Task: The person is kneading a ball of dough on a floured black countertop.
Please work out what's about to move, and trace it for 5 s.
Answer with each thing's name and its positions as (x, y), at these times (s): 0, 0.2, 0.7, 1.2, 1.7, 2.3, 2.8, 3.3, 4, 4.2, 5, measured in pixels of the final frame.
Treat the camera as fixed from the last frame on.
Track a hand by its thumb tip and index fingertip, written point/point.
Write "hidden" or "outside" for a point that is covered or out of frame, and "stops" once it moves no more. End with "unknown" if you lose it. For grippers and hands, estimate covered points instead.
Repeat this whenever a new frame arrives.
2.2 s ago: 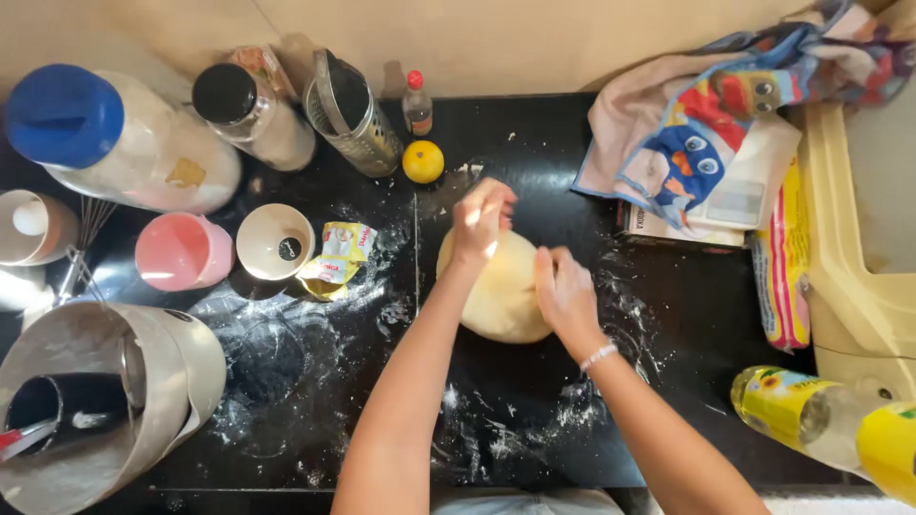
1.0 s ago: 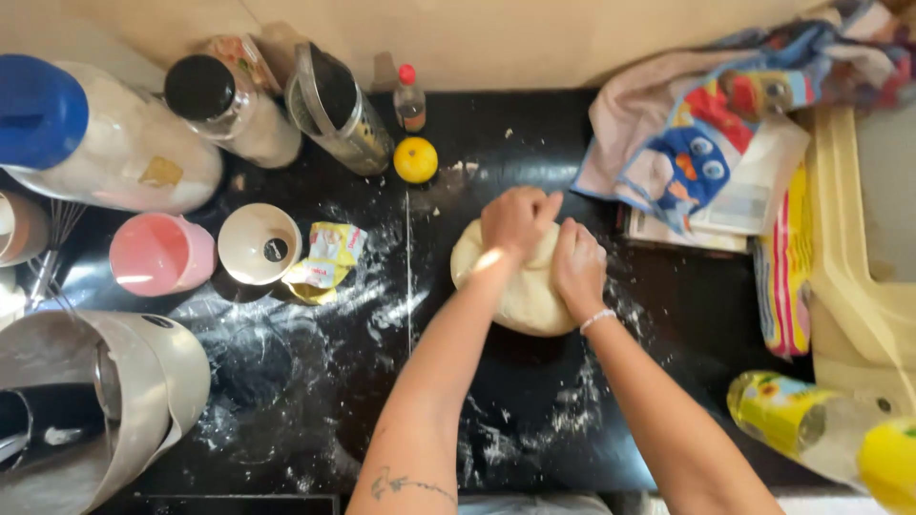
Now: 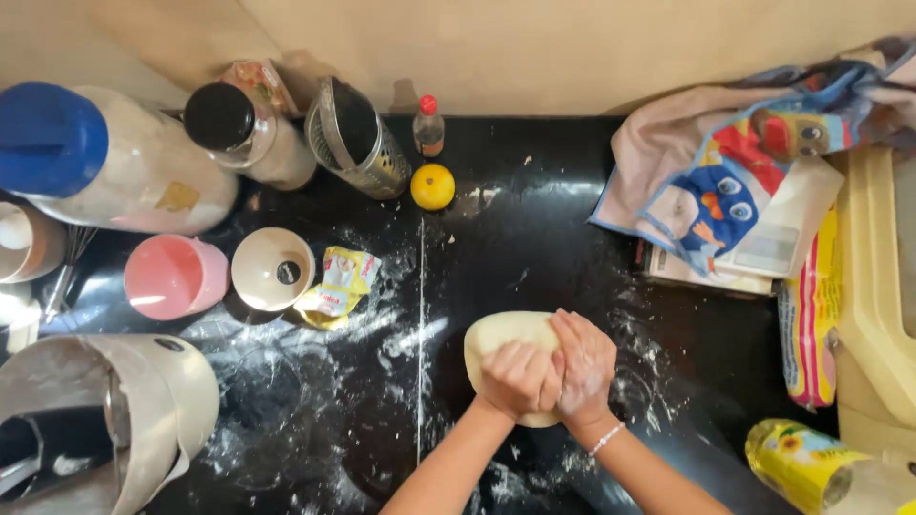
ball of pale dough: (521, 363) (528, 330) (517, 352) (519, 402) (528, 323) (539, 380) (540, 348) (508, 339) (525, 410) (521, 371) (530, 356)
left hand: (553, 356)/(538, 377) (545, 283)/(536, 300) (532, 256)/(521, 276) (570, 426)/(548, 434) (586, 251)/(561, 260) (546, 393)/(539, 395) (549, 349)/(533, 359) (474, 248)/(475, 264) (537, 451)/(530, 433) (535, 357)/(520, 350) (536, 339)/(526, 304)
right hand: (560, 352)/(554, 319) (565, 287)/(557, 273) (562, 317)/(559, 325) (571, 413)/(557, 377) (585, 273)/(582, 262) (537, 364)/(523, 344) (558, 340)/(550, 302) (580, 295)/(555, 314) (548, 448)/(531, 407) (544, 356)/(538, 313) (537, 369)/(536, 330)

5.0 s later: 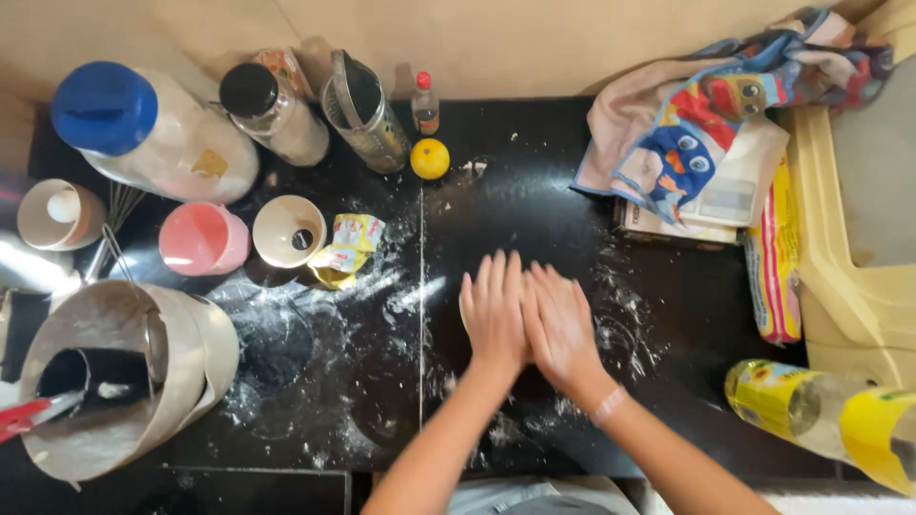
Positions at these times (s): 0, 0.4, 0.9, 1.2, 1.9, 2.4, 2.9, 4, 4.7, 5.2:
ball of pale dough: (522, 303) (525, 297) (513, 289) (503, 291) (506, 298) (537, 290) (526, 270) (528, 285) (508, 284) (508, 275)
left hand: (526, 287)/(516, 255) (539, 300)/(536, 269) (537, 210)/(553, 226) (438, 274)/(445, 260) (538, 328)/(544, 318) (558, 336)/(555, 306) (544, 335)/(560, 306) (529, 292)/(534, 304) (524, 329)/(520, 339) (533, 368)/(522, 324)
right hand: (528, 314)/(527, 279) (542, 337)/(541, 292) (558, 260)/(542, 270) (565, 272)/(546, 278) (492, 300)/(517, 310) (533, 293)/(547, 318) (506, 213)/(526, 212) (475, 249)/(499, 254) (487, 239)/(493, 229) (489, 185)/(508, 194)

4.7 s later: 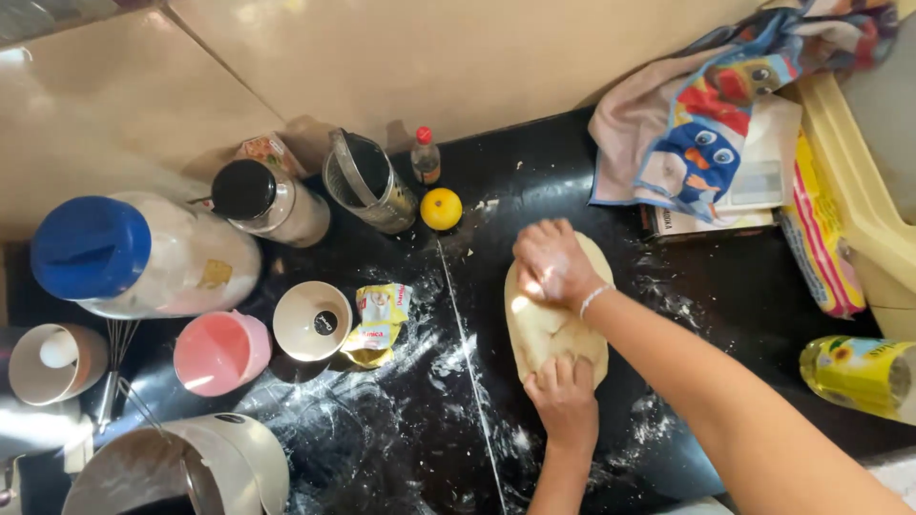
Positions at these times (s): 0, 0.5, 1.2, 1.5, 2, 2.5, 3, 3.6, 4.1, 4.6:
ball of pale dough: (557, 315) (551, 303) (551, 317) (547, 306) (562, 343) (545, 319) (542, 316) (544, 332) (534, 316) (560, 362)
left hand: (586, 359)/(584, 370) (602, 395)/(580, 352) (609, 410)/(591, 364) (611, 422)/(590, 363) (618, 432)/(594, 366) (608, 443)/(590, 369) (603, 449)/(576, 383) (600, 448)/(583, 379) (601, 439)/(582, 374) (599, 448)/(585, 384)
right hand: (522, 273)/(525, 262) (507, 216)/(526, 220) (529, 269)/(541, 287) (509, 212)/(517, 212) (569, 334)/(580, 363) (529, 246)/(539, 267) (506, 217)/(521, 241) (546, 303)/(552, 327) (490, 209)/(503, 226) (576, 367)/(572, 382)

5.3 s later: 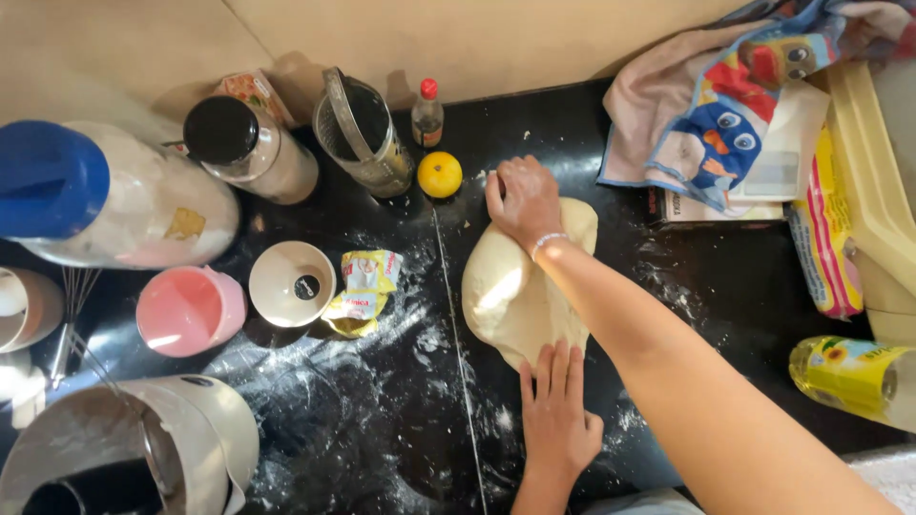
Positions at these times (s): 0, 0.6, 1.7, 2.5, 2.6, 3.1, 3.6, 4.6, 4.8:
ball of pale dough: (528, 286) (543, 335) (552, 341) (534, 286) (528, 279) (523, 303) (559, 321) (578, 326) (572, 341)
left hand: (578, 412)/(576, 347) (584, 416)/(574, 360) (497, 349)/(480, 312) (515, 251)/(510, 221) (506, 228)/(506, 216) (472, 236)/(469, 257) (570, 306)/(568, 311) (565, 300)/(547, 320) (549, 319)/(546, 340)
right hand: (494, 173)/(507, 193) (556, 345)/(565, 367) (540, 344)/(558, 366) (575, 216)/(552, 233) (579, 209)/(579, 222) (554, 329)/(552, 349) (565, 366)/(577, 413) (640, 307)/(635, 285) (590, 310)/(574, 293)

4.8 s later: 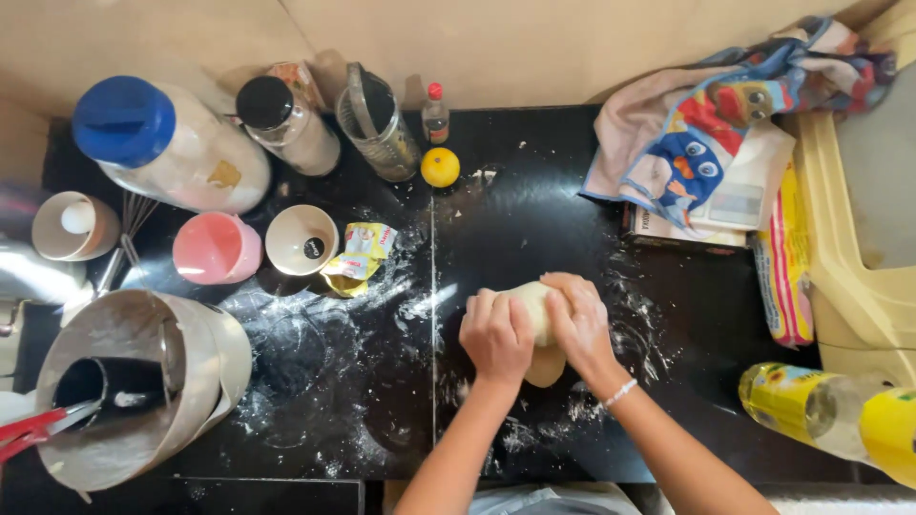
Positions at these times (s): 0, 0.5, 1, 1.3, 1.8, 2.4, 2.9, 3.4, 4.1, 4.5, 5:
ball of pale dough: (534, 323) (529, 295) (522, 272) (524, 334) (520, 299) (511, 275) (513, 334) (513, 256) (517, 318) (513, 338) (520, 265)
left hand: (515, 299)/(511, 318) (521, 288)/(509, 254) (521, 240)/(507, 237) (519, 325)/(502, 310) (512, 286)/(512, 249) (519, 240)/(511, 219) (518, 372)/(496, 333) (526, 235)/(508, 191) (522, 376)/(517, 342) (505, 347)/(491, 307) (510, 216)/(507, 213)
right hand: (554, 297)/(544, 282) (542, 286)/(540, 257) (537, 240)/(547, 217) (534, 373)/(544, 334) (521, 297)/(532, 277) (524, 256)/(535, 237) (537, 381)/(544, 337) (534, 242)/(553, 211) (538, 364)/(545, 341) (529, 352)/(535, 308) (546, 231)/(553, 245)

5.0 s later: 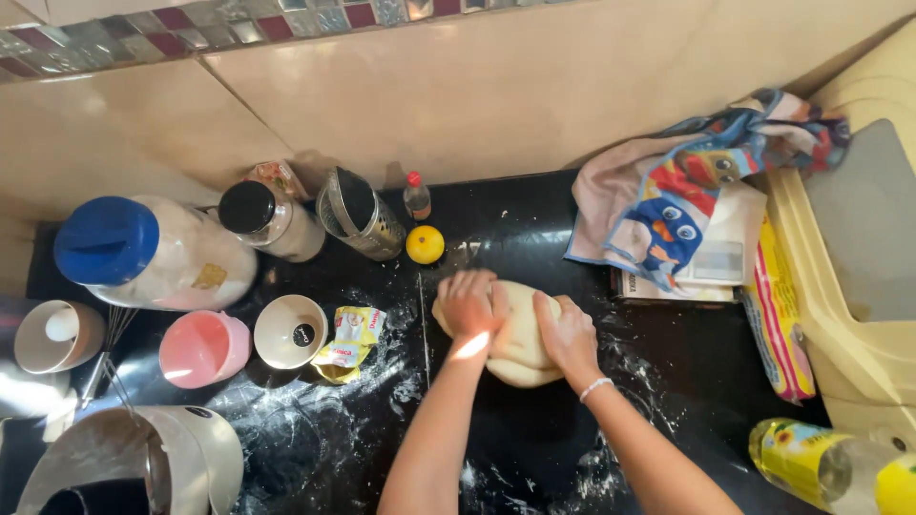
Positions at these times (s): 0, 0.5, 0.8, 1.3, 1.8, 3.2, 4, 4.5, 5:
ball of pale dough: (514, 332) (512, 359) (506, 434) (508, 397) (507, 370) (505, 367) (514, 421) (510, 349) (505, 373)
left hand: (499, 285)/(496, 281) (514, 285)/(491, 304) (507, 403)/(508, 426) (516, 323)/(503, 322) (528, 287)/(504, 307) (547, 285)/(535, 320) (543, 429)/(532, 434) (523, 285)/(517, 297) (515, 285)/(486, 302)
right hand: (536, 296)/(545, 306) (549, 353)/(544, 366) (543, 440)/(548, 444) (571, 407)/(571, 406) (609, 407)/(605, 394) (543, 322)/(542, 328) (549, 431)/(537, 394) (540, 294)/(537, 303) (547, 355)/(544, 354)

